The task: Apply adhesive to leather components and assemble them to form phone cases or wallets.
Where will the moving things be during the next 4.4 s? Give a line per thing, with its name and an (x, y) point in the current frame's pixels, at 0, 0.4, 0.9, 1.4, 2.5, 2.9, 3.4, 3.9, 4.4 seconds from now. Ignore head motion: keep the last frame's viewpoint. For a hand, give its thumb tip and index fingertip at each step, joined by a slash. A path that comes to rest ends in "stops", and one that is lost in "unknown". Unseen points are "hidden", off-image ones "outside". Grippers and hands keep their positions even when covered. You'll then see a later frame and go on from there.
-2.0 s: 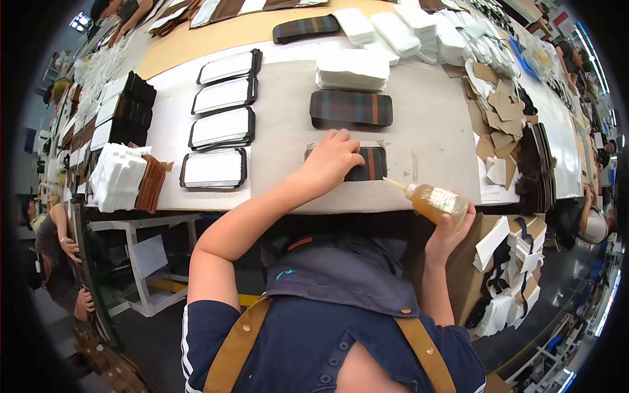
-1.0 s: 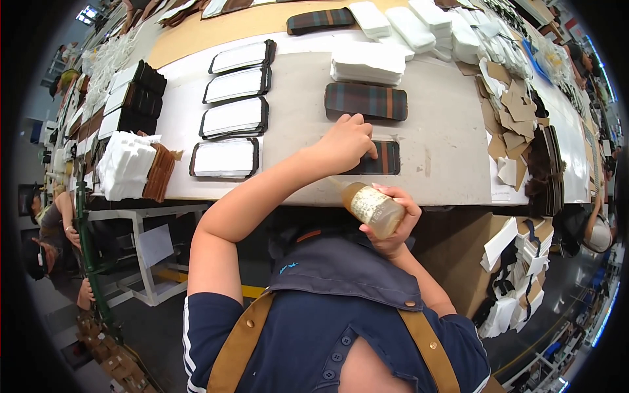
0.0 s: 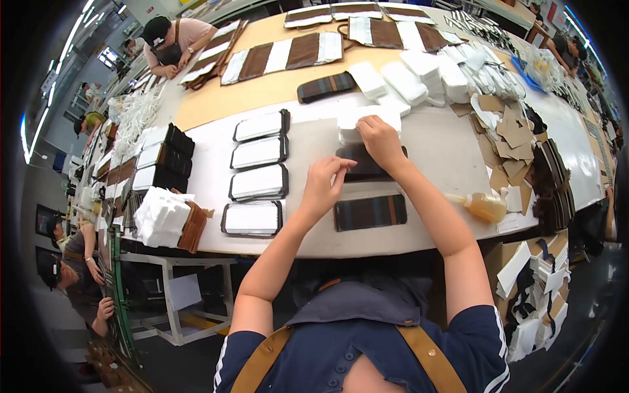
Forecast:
thin white lining sheet: (370, 116) (400, 93) (378, 170) (376, 198) (367, 211) (366, 212) (366, 211) (369, 211) (365, 206)
left hand: (343, 169)/(352, 165) (354, 161)/(361, 152) (369, 167)/(380, 158) (351, 202)/(353, 206) (341, 221)/(332, 220) (341, 221)/(330, 206) (338, 219)/(344, 209) (359, 249)/(355, 212) (334, 214)/(324, 192)
right hand: (360, 130)/(360, 126) (415, 96)/(410, 96) (395, 195)/(400, 175) (404, 199)/(405, 204) (393, 211)/(404, 210) (398, 211)/(406, 210) (399, 210)/(400, 196) (377, 242)/(387, 204) (418, 186)/(426, 163)

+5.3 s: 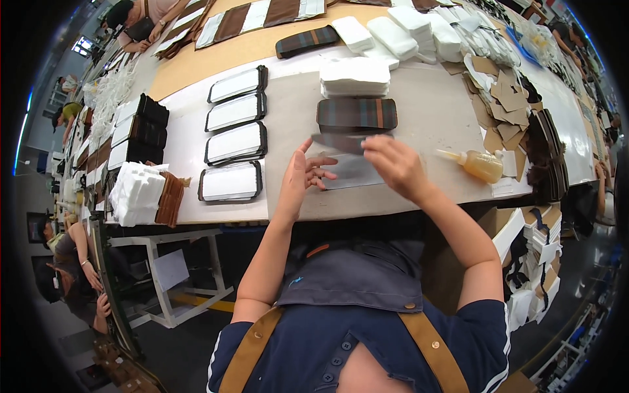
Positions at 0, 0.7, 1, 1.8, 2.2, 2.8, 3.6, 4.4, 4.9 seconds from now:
glue squeeze bottle: (481, 165) (479, 164) (481, 166) (441, 185) (438, 186) (424, 192) (363, 195) (366, 146) (382, 168)
dark plaid leather panel: (349, 143) (359, 181) stops
left hand: (311, 156)/(313, 140) (322, 187)/(313, 163) (378, 193)/(382, 178) (372, 207)/(373, 188) (371, 208)/(372, 188) (367, 208)/(368, 194) (339, 215)/(339, 203) (324, 208)/(322, 206) (317, 205)/(320, 202)
right hand: (376, 159)/(372, 154) (483, 162)/(500, 152) (490, 170)/(491, 165) (443, 190)/(465, 172) (438, 191)/(462, 176) (418, 200)/(446, 180) (353, 211)/(378, 181) (373, 153)/(373, 113) (395, 171)/(392, 130)

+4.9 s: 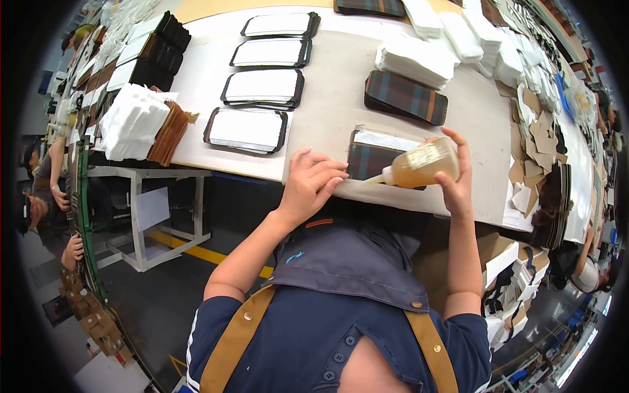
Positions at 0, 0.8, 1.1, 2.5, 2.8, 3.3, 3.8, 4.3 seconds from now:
glue squeeze bottle: (423, 164) (481, 160) (479, 168) (412, 223) (407, 220) (504, 195) stops
thin white lining sheet: (417, 55) (417, 55) (417, 55) (417, 55) (417, 55) (417, 55) (414, 48) (514, 61)
left hand: (339, 179)/(342, 177) (400, 204)/(404, 178) (398, 203)/(404, 179) (389, 156)/(406, 166) (387, 154)/(406, 165) (370, 112)/(372, 111) (393, 80)/(392, 70) (422, 95)/(419, 64)
right hand: (436, 173)/(441, 129) (490, 167)/(501, 141) (487, 174)/(497, 146) (397, 240)/(441, 220) (402, 245)/(438, 213) (513, 192)/(532, 194) (412, 60)/(416, 61) (508, 82)/(508, 83)

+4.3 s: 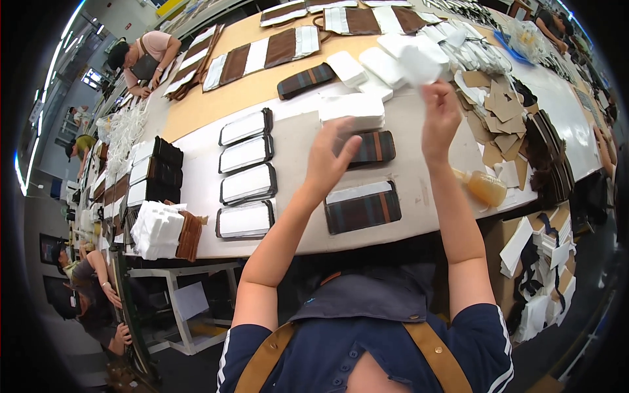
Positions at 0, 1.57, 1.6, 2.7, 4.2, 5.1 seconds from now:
thin white lining sheet: (421, 65) (364, 209) (364, 210) (362, 211) (360, 211) (359, 202)
left hand: (360, 143)/(350, 119) (337, 216)/(341, 221) (335, 218)/(337, 224) (336, 224)/(327, 224) (338, 227)/(338, 209) (316, 207)/(312, 215)
right hand: (425, 88)/(427, 88) (396, 205)/(400, 207) (394, 207)/(400, 209) (388, 207)/(399, 203) (397, 207)/(405, 185) (452, 179)/(450, 168)

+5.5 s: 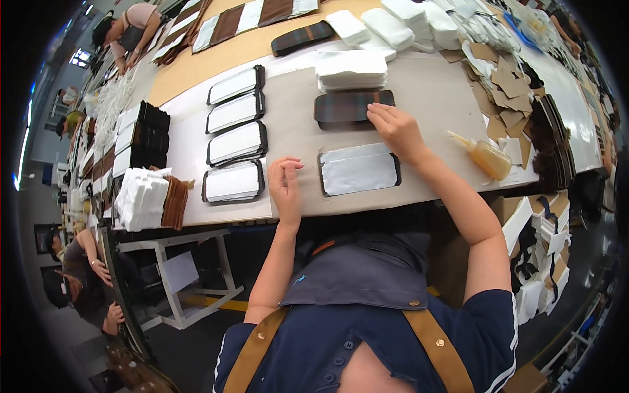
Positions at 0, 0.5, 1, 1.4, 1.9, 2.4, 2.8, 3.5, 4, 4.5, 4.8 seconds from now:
glue squeeze bottle: (488, 159) (488, 159) (488, 159) (488, 159) (488, 159) (489, 158) (491, 165) (452, 185) (443, 187) (436, 190) (416, 191)
dark plaid leather panel: (353, 106) (349, 111) (361, 177) stops
left hand: (290, 162)/(298, 168) (292, 162)/(301, 166) (296, 163)/(304, 168) (320, 183)/(315, 193) (324, 186)/(322, 195) (328, 191)/(320, 193) (386, 193)/(391, 173) (347, 199)/(345, 180) (347, 199)/(345, 180) stops
right hand: (379, 121)/(374, 115) (394, 133)/(384, 126) (392, 191)/(378, 181) (401, 181)/(387, 171) (391, 189)/(379, 182) (500, 156)/(519, 148) (500, 167)/(507, 156) (456, 192)/(477, 170) (443, 194)/(469, 176) (432, 200)/(462, 179) (408, 202)/(440, 180)

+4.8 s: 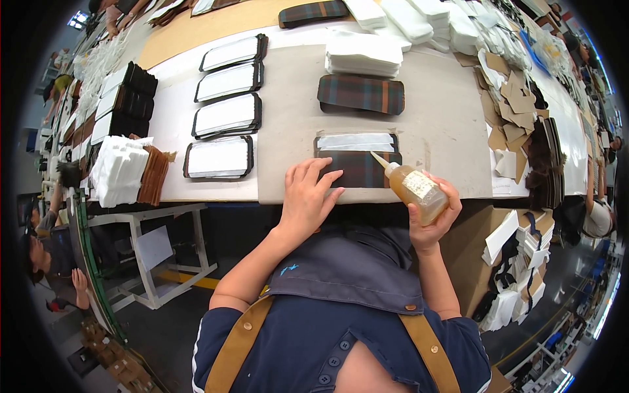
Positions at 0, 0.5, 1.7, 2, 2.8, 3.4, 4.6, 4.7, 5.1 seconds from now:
glue squeeze bottle: (416, 192) (369, 186) (375, 152) (427, 149) (455, 151) (459, 183) (380, 225) (369, 224) (481, 172)
left hand: (338, 190)/(339, 173) (322, 189)/(323, 175) (311, 180)/(316, 173) (306, 176)/(308, 167) (375, 198)/(379, 175) (369, 190)/(379, 174) (354, 156)/(372, 167) (354, 156)/(372, 166) (332, 120)/(355, 120)
right hand: (407, 202)/(443, 184) (362, 203)/(396, 176) (390, 161)/(393, 118) (456, 151)/(435, 121) (466, 157)/(474, 126) (476, 188)/(477, 158) (364, 248)/(407, 218) (355, 249)/(396, 217) (505, 193)/(495, 170)

